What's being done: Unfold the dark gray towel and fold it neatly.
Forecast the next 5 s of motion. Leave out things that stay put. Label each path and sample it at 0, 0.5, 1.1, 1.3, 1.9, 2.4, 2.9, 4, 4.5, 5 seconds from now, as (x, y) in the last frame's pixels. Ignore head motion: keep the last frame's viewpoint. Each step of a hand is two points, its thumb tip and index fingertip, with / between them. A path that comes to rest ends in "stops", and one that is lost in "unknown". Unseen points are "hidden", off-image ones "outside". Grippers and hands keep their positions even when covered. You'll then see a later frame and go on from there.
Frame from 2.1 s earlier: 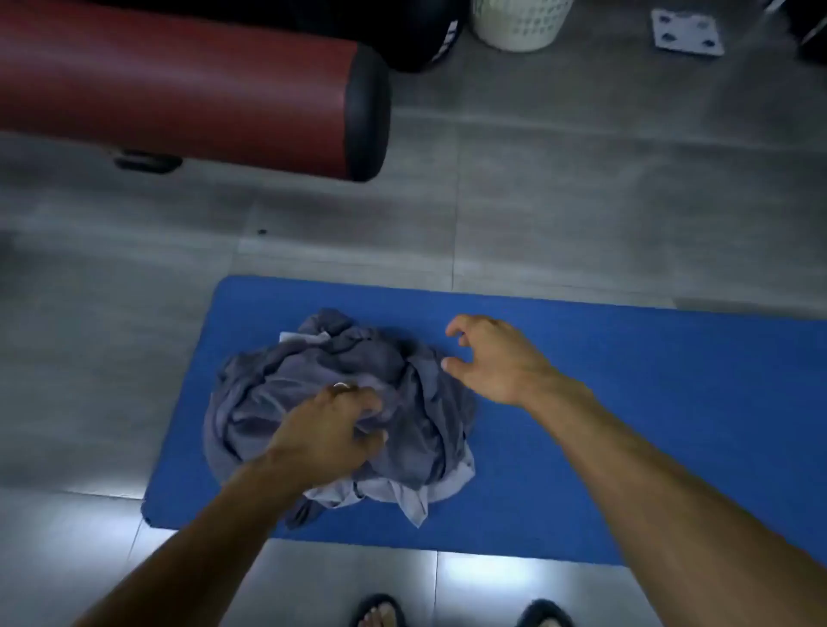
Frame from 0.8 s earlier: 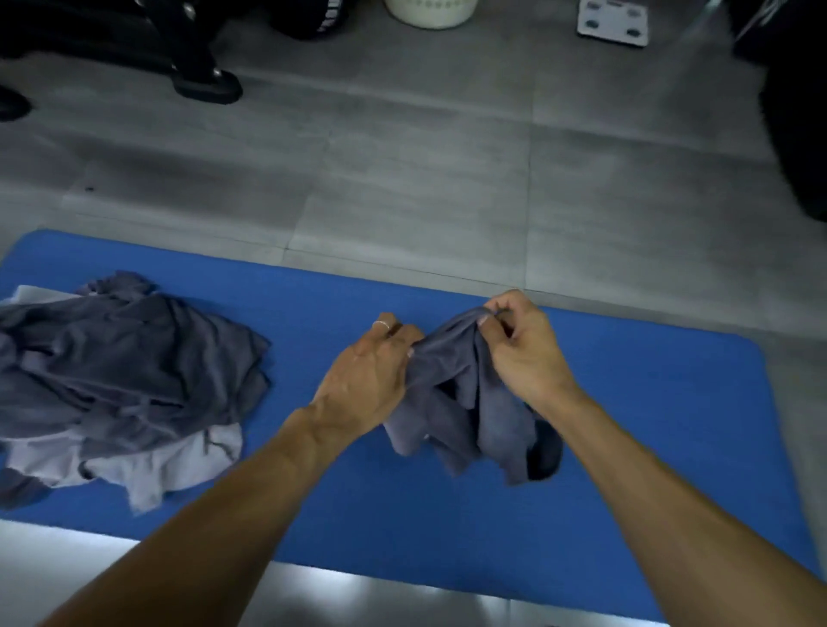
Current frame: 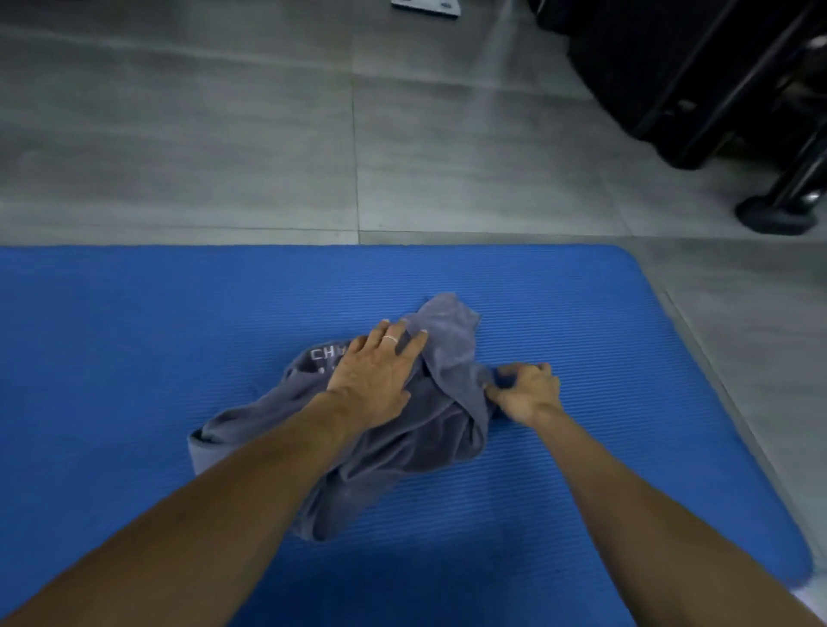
dark gray towel with white logo: (381, 420) (421, 449) (482, 467) (463, 463) (490, 434) (481, 441) (456, 396) (331, 413) (311, 426) (283, 446)
left hand: (411, 386)/(421, 323) (546, 389)/(538, 365) (639, 361)/(641, 349) (575, 348)/(570, 318) (540, 297)/(537, 280) (406, 383)/(403, 343) (266, 349)/(236, 346) (138, 397)/(133, 405) outside outside
right hand: (485, 385)/(494, 384) (628, 399)/(645, 403) (717, 439)/(723, 436) (640, 359)/(648, 361) (628, 285)/(632, 281) (456, 347)/(449, 322) (489, 316)/(487, 294) (161, 315)/(165, 283) (106, 307)/(109, 294) outside

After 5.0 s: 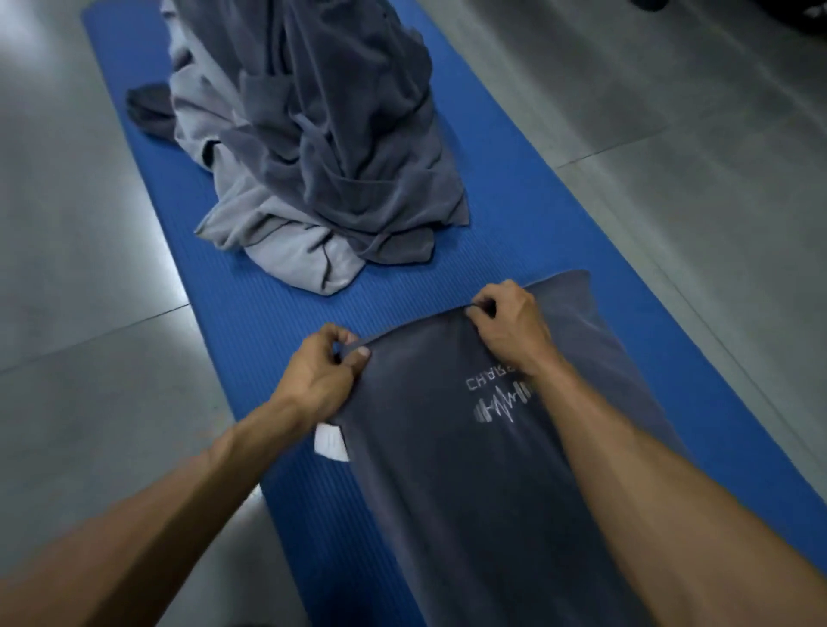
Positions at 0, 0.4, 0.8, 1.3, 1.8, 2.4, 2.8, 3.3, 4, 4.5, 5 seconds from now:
dark gray towel with white logo: (510, 504) (477, 477) (497, 503) (497, 503) (497, 503) (571, 569) (606, 600) outside outside outside outside
left hand: (367, 345)/(359, 349) (321, 345)/(322, 313) (449, 327)/(446, 280) (498, 338)/(495, 293) (599, 429)/(606, 380) (762, 528)/(768, 510) (756, 525)/(805, 534) outside/(761, 584) outside outside outside
right hand: (470, 306)/(475, 311) (438, 274)/(446, 228) (497, 245)/(527, 221) (557, 291)/(585, 270) (704, 467)/(734, 453) outside outside outside outside outside outside

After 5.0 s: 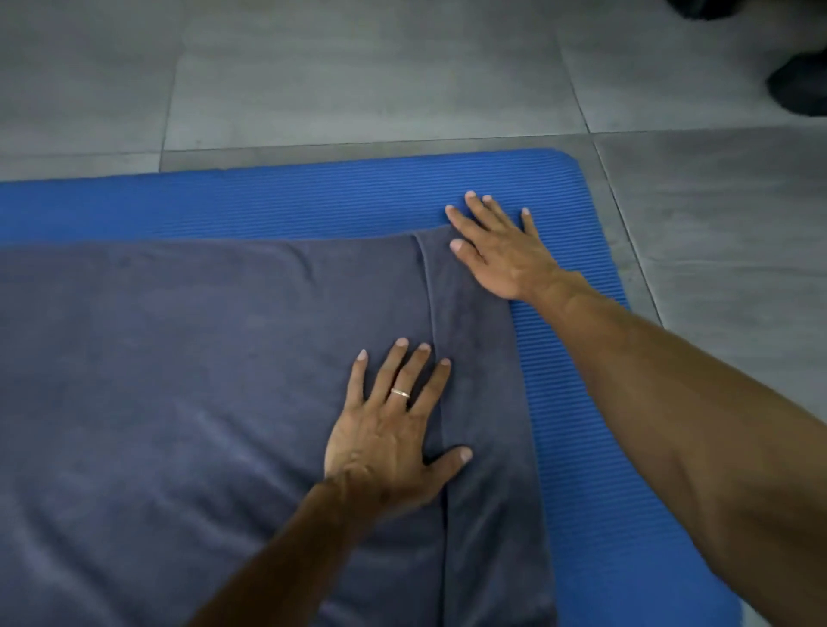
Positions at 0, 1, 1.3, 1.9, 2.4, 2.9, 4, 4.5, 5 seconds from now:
dark gray towel with white logo: (233, 427) (168, 443) (51, 455) outside outside outside outside outside outside
left hand: (467, 447)/(441, 360) (389, 499)/(369, 429) (237, 528)/(242, 531) outside outside outside outside outside outside
right hand: (457, 242)/(453, 204) (440, 295)/(437, 291) (321, 278)/(321, 275) outside outside outside outside (12, 302)/(21, 252) (92, 345)/(35, 304)

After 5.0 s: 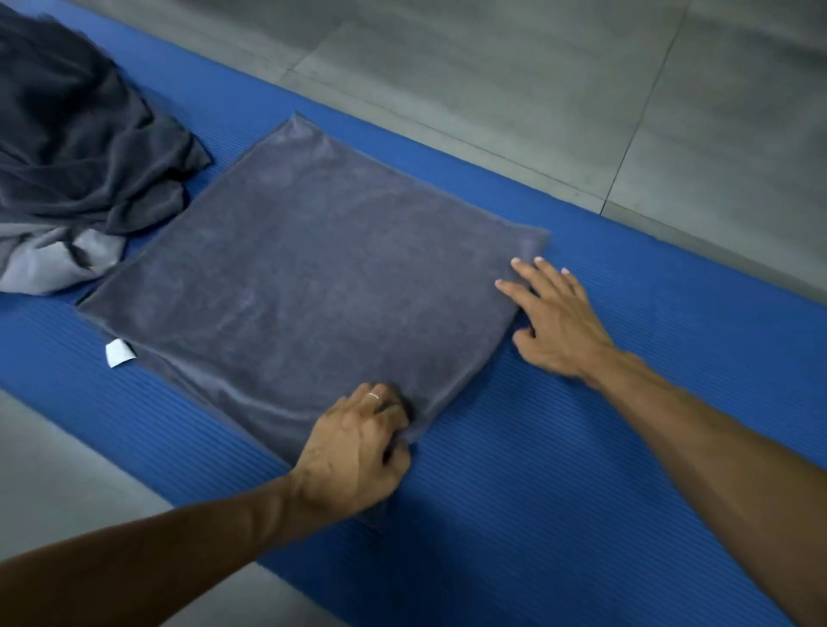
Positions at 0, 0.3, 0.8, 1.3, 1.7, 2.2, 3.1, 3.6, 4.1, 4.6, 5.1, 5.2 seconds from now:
dark gray towel with white logo: (323, 291) (315, 286) (337, 330) (296, 300) (285, 297) (275, 285) (275, 285) (285, 274) (345, 366) (342, 341) (353, 336) (353, 336)
left hand: (405, 441)/(403, 431) (369, 410)/(378, 416) (393, 428)/(404, 441) (197, 298)/(210, 307) (171, 311)/(175, 293) (273, 322)/(244, 264) (354, 388)/(341, 315) (297, 331)/(299, 330) (278, 399)/(285, 409) (256, 321)/(270, 306) (316, 364)/(329, 326) (314, 374)/(323, 328)
right hand: (522, 327)/(501, 277) (517, 289)/(498, 286) (590, 276)/(576, 291) (376, 145)/(361, 151) (304, 165)/(306, 154) (305, 186)/(312, 156) (453, 241)/(451, 211) (425, 258)/(412, 248) (468, 341)/(462, 357) (413, 266)/(419, 269) (412, 270)/(414, 256) (387, 278)/(380, 254)

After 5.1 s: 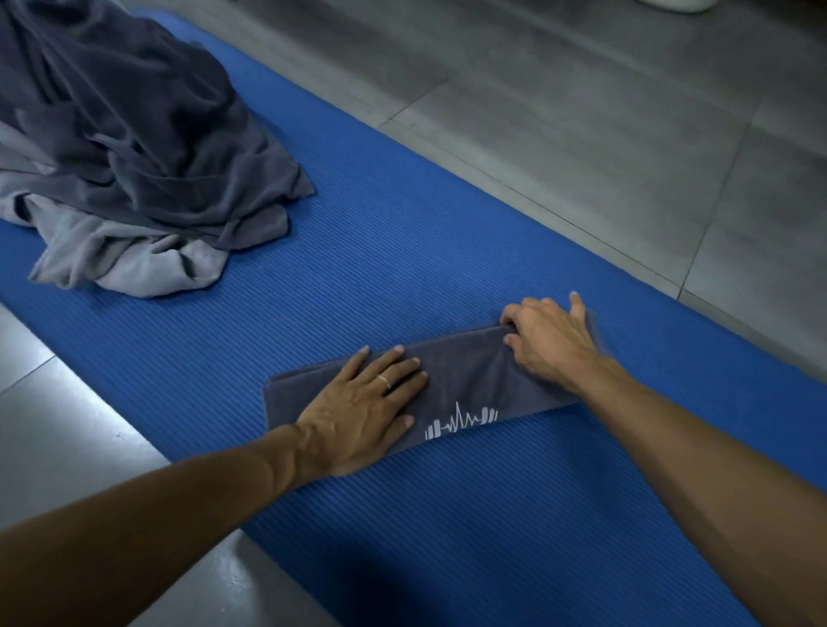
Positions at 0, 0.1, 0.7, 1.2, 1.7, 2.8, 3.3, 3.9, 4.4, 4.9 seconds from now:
dark gray towel with white logo: (439, 385) (439, 385) (439, 385) (437, 389) (438, 392) (504, 406) (499, 406) (499, 406) (472, 366) (474, 378)
left hand: (413, 412)/(420, 372) (407, 421)/(413, 373) (405, 426)/(408, 372) (310, 408)/(304, 363) (314, 374)/(311, 387) (458, 427)/(446, 358) (477, 506)/(497, 439) (469, 497)/(496, 432) (459, 377)/(463, 346) (389, 383)/(390, 375)
right hand: (506, 329)/(505, 316) (485, 335)/(477, 309) (475, 382)/(479, 339) (400, 422)/(408, 365) (297, 499)/(323, 395) (575, 356)/(576, 357) (505, 390)/(490, 358) (553, 416)/(542, 363) (496, 381)/(500, 357) (474, 373)/(523, 378)

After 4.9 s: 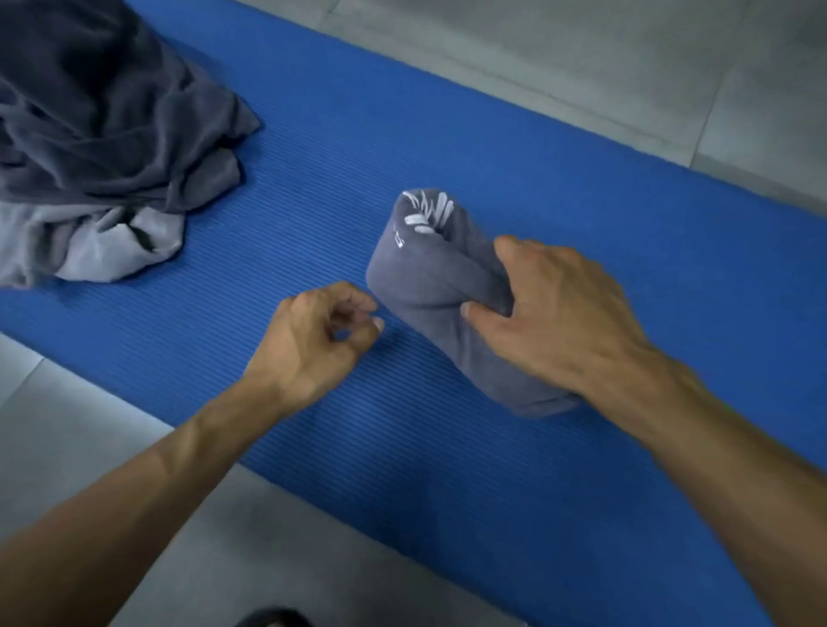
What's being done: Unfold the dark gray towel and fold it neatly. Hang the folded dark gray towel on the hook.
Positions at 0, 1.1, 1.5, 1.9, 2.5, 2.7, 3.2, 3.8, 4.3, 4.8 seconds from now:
dark gray towel with white logo: (463, 300) hidden hidden hidden hidden hidden hidden hidden outside outside

